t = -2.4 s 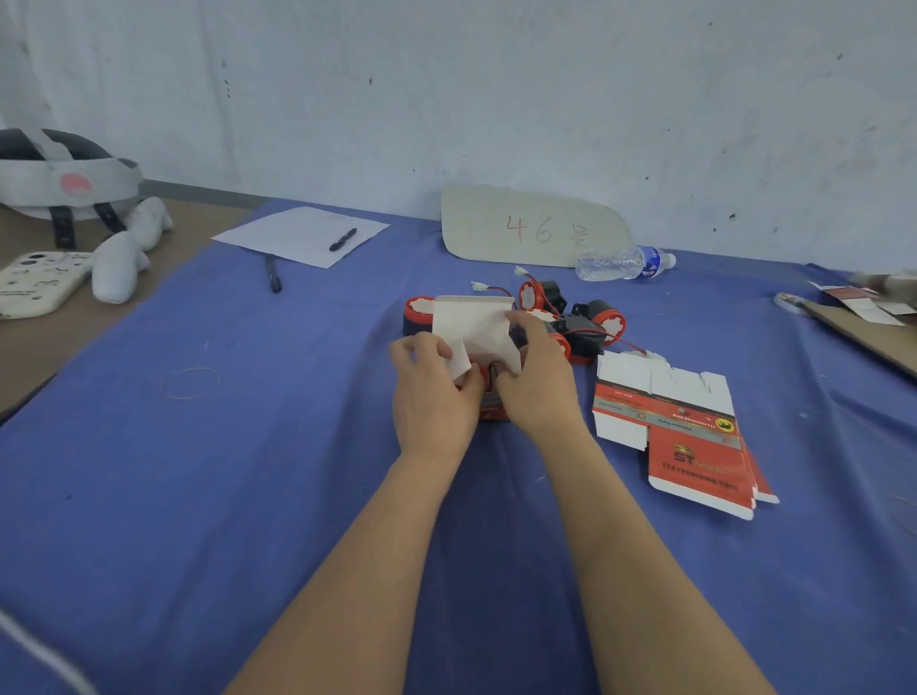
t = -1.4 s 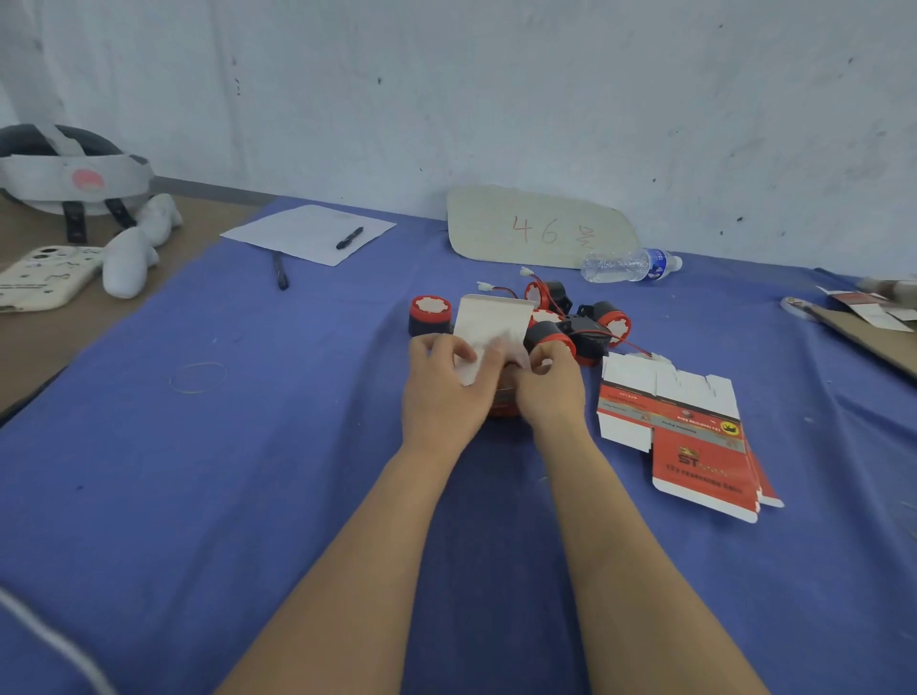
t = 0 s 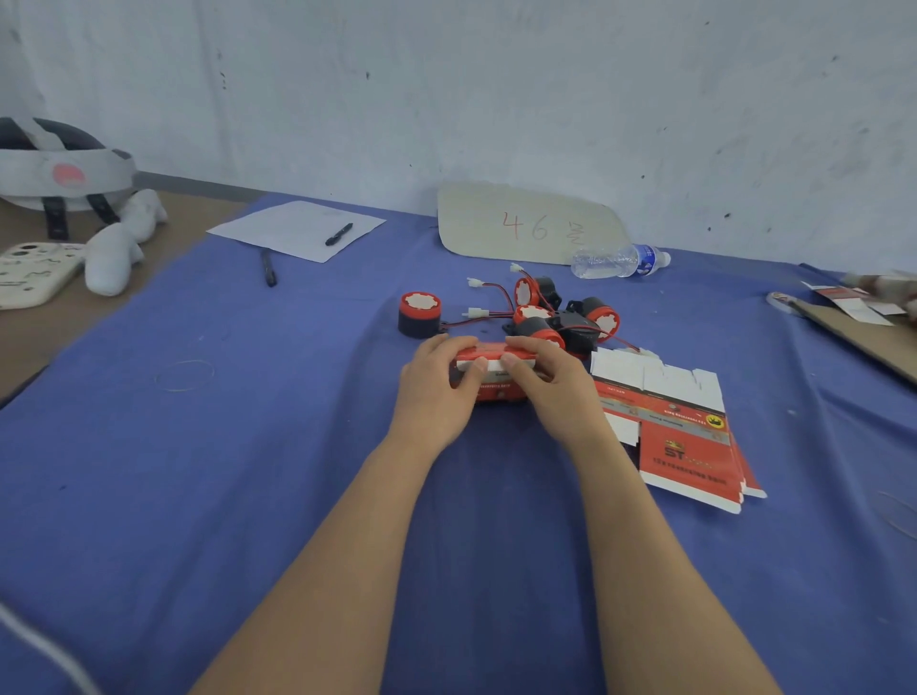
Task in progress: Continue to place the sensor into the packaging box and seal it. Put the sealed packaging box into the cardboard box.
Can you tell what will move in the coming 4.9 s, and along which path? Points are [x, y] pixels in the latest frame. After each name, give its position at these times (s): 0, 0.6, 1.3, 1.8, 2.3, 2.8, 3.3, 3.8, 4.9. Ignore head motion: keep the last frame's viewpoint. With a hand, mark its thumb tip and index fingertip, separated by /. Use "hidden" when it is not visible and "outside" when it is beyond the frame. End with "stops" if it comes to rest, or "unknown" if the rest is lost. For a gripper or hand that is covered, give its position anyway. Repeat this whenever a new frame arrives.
red packaging box: [493, 373] [491, 372] [495, 334] outside hidden hidden hidden hidden hidden
red packaging box: [668, 421] [668, 421] [668, 421] [668, 421] [668, 421] [674, 407] [668, 402] [661, 312] [489, 313]
left hand: [477, 357]/[473, 334] [453, 346]/[469, 347] [471, 325]/[460, 301] outside outside [658, 397]/[611, 384] [652, 381]/[603, 377] [622, 297]/[584, 286] [456, 310]/[444, 285]
right hand: [507, 351]/[506, 334] [513, 350]/[506, 337] [526, 330]/[523, 311] unknown

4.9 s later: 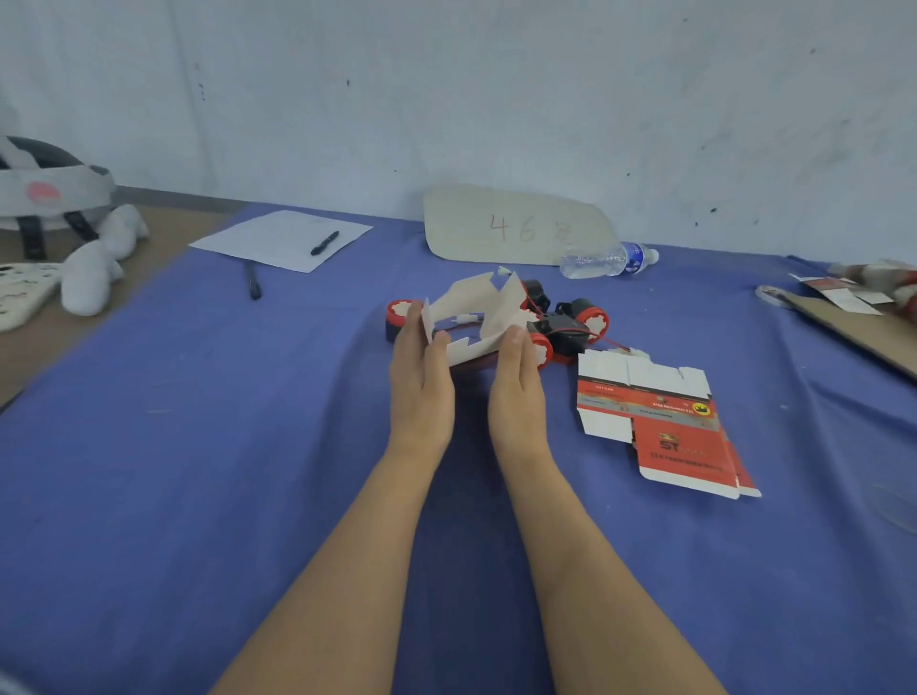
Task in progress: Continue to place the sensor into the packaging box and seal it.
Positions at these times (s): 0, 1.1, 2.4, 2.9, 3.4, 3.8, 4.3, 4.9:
red packaging box: [474, 320] [466, 349] [487, 357] [476, 359] [466, 341] [485, 346] [482, 347] [476, 320]
left hand: [438, 319]/[428, 293] [420, 365]/[421, 311] [465, 342]/[454, 309] [430, 328]/[455, 311] [429, 317]/[468, 323] [437, 316]/[470, 302] [432, 314]/[460, 310] [419, 318]/[432, 308]
right hand: [512, 330]/[509, 312] [508, 322]/[489, 312] [519, 310]/[494, 330] [480, 345]/[486, 326] [473, 340]/[492, 338] [475, 342]/[484, 329] [477, 348]/[483, 331] [465, 344]/[492, 316]

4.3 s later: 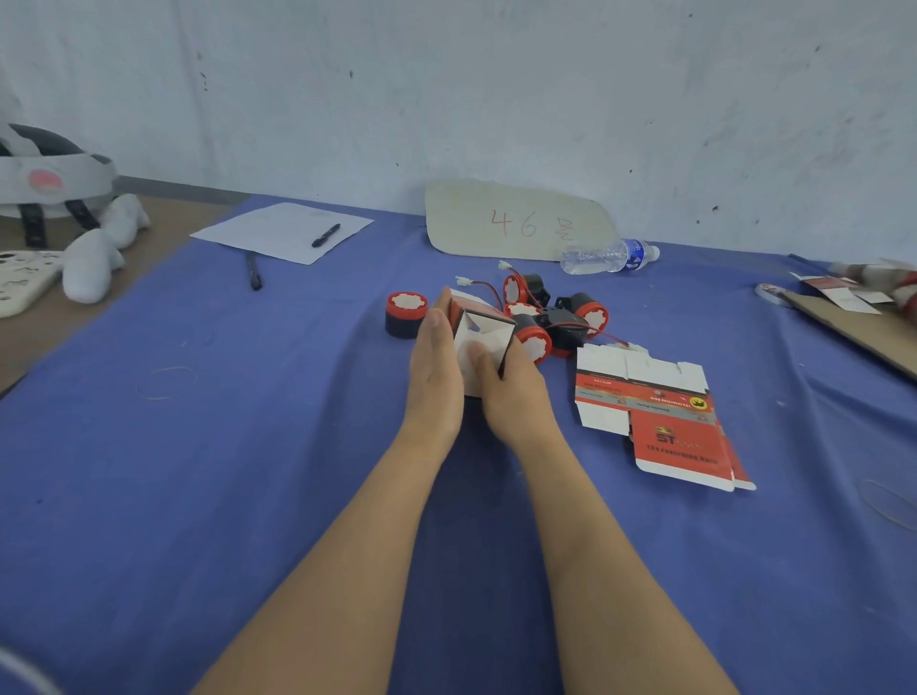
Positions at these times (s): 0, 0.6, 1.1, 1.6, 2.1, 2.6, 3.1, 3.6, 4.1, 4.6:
red packaging box: [481, 340] [476, 312] [447, 329] [473, 356] [486, 323] [474, 331] [460, 334] [482, 345] [479, 317] [460, 325]
left hand: [432, 305]/[460, 302] [419, 309]/[433, 300] [428, 313]/[456, 314] [458, 363]/[457, 339] [486, 307]/[488, 305] [456, 298]/[476, 314] [443, 299]/[455, 302] [442, 298]/[503, 314] [476, 318]/[447, 296] [473, 326]/[426, 317]
right hand: [477, 340]/[482, 324] [465, 335]/[492, 308] [427, 358]/[451, 322] [504, 332]/[496, 339] [485, 340]/[473, 344] [565, 311]/[546, 306] [521, 319]/[502, 311] [516, 345]/[501, 367] [497, 310]/[479, 325] [490, 347]/[471, 341]

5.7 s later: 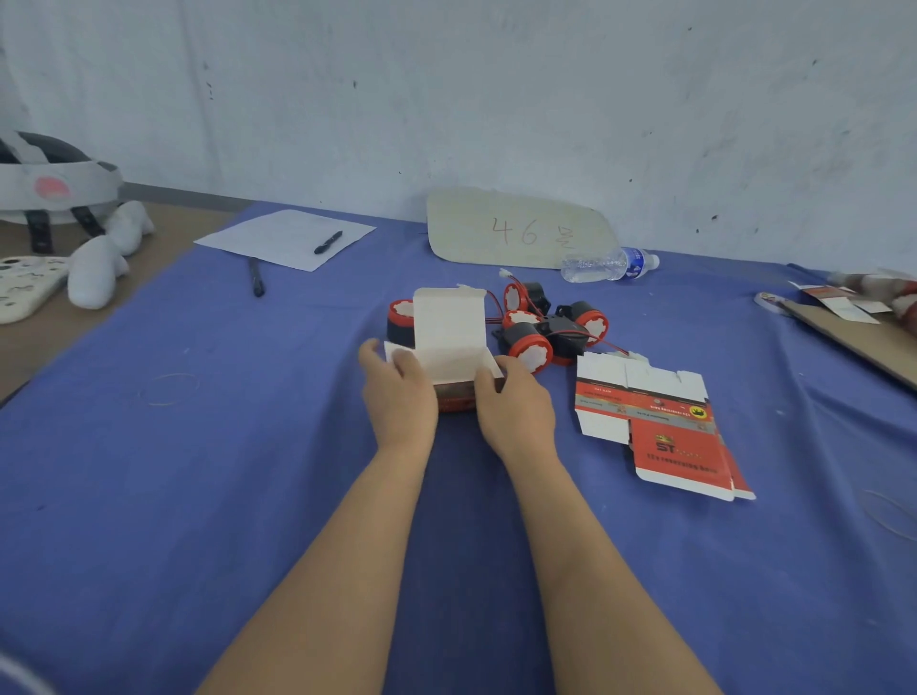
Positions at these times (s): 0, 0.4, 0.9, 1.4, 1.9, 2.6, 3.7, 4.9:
red packaging box: [453, 364] [460, 364] [455, 361] [432, 359] [448, 361] [459, 354] [490, 378] [492, 381]
red and black wired sensor: [526, 348] [526, 348] [526, 348] [529, 341] [567, 271] [439, 364] [469, 375] [470, 375]
left hand: [389, 351]/[382, 338] [434, 349]/[428, 349] [421, 370]/[428, 347] [392, 374]/[403, 347] [404, 369]/[408, 343] [451, 355]/[440, 353] [483, 368]/[456, 349] [484, 367]/[457, 348]
right hand: [486, 362]/[489, 358] [490, 364]/[482, 372] [512, 345]/[512, 345] [519, 359]/[540, 324] [545, 273]/[604, 242] [473, 358]/[473, 366] [526, 330]/[521, 334] [562, 317]/[534, 327]

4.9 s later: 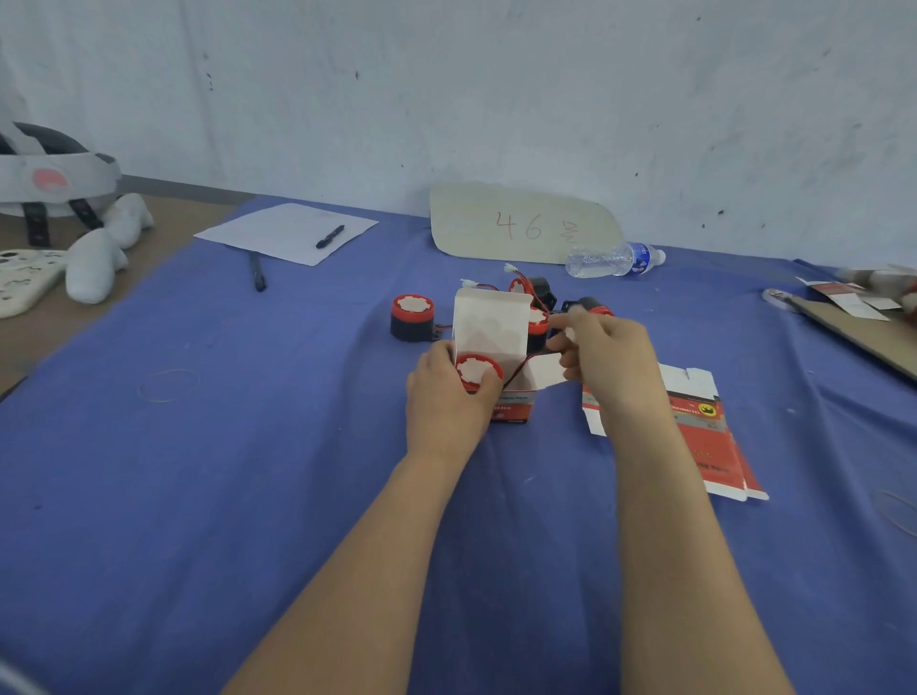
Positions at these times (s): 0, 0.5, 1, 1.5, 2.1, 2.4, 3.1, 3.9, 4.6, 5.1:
left hand: [491, 364]/[462, 345] [492, 365]/[462, 346] [506, 364]/[462, 348] [512, 362]/[422, 303] [517, 366]/[418, 303] [512, 366]/[419, 315] [506, 367]/[437, 327] [468, 362]/[456, 340] [467, 359]/[458, 324] [471, 349]/[479, 343]
right hand: [571, 313]/[542, 323] [561, 359]/[521, 357] [537, 371]/[516, 381] [535, 364]/[506, 352] [528, 368]/[509, 358] [539, 341]/[533, 365] [519, 356]/[520, 344] [540, 333]/[531, 340] [504, 369]/[527, 327] [499, 369]/[500, 338]

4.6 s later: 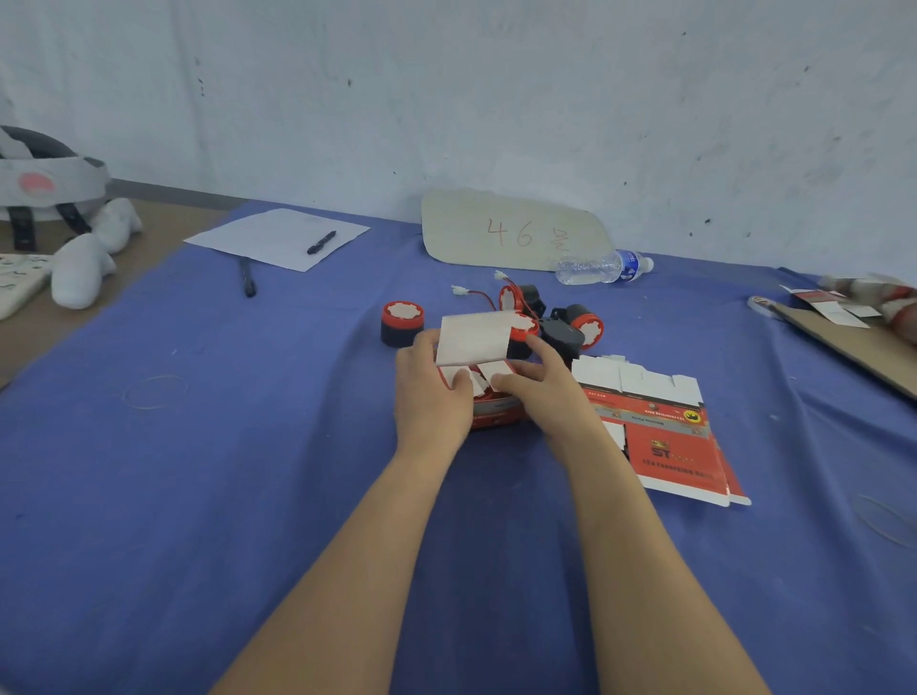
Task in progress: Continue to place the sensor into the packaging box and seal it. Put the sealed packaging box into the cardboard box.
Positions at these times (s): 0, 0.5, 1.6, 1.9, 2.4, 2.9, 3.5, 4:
red packaging box: [484, 385] [482, 389] [513, 353] outside hidden hidden hidden hidden
red packaging box: [655, 424] [655, 424] [655, 424] [655, 424] [655, 424] [652, 419] [634, 398] [668, 348]
left hand: [456, 365]/[448, 331] [460, 355]/[468, 350] [483, 337]/[477, 315] outside outside [615, 397]/[599, 399] [600, 374]/[583, 379] [606, 338]/[592, 343]
right hand: [493, 376]/[516, 334] [488, 376]/[489, 345] [541, 356]/[538, 336] outside outside [704, 452]/[691, 447] [657, 414]/[687, 394] [712, 375]/[761, 342]

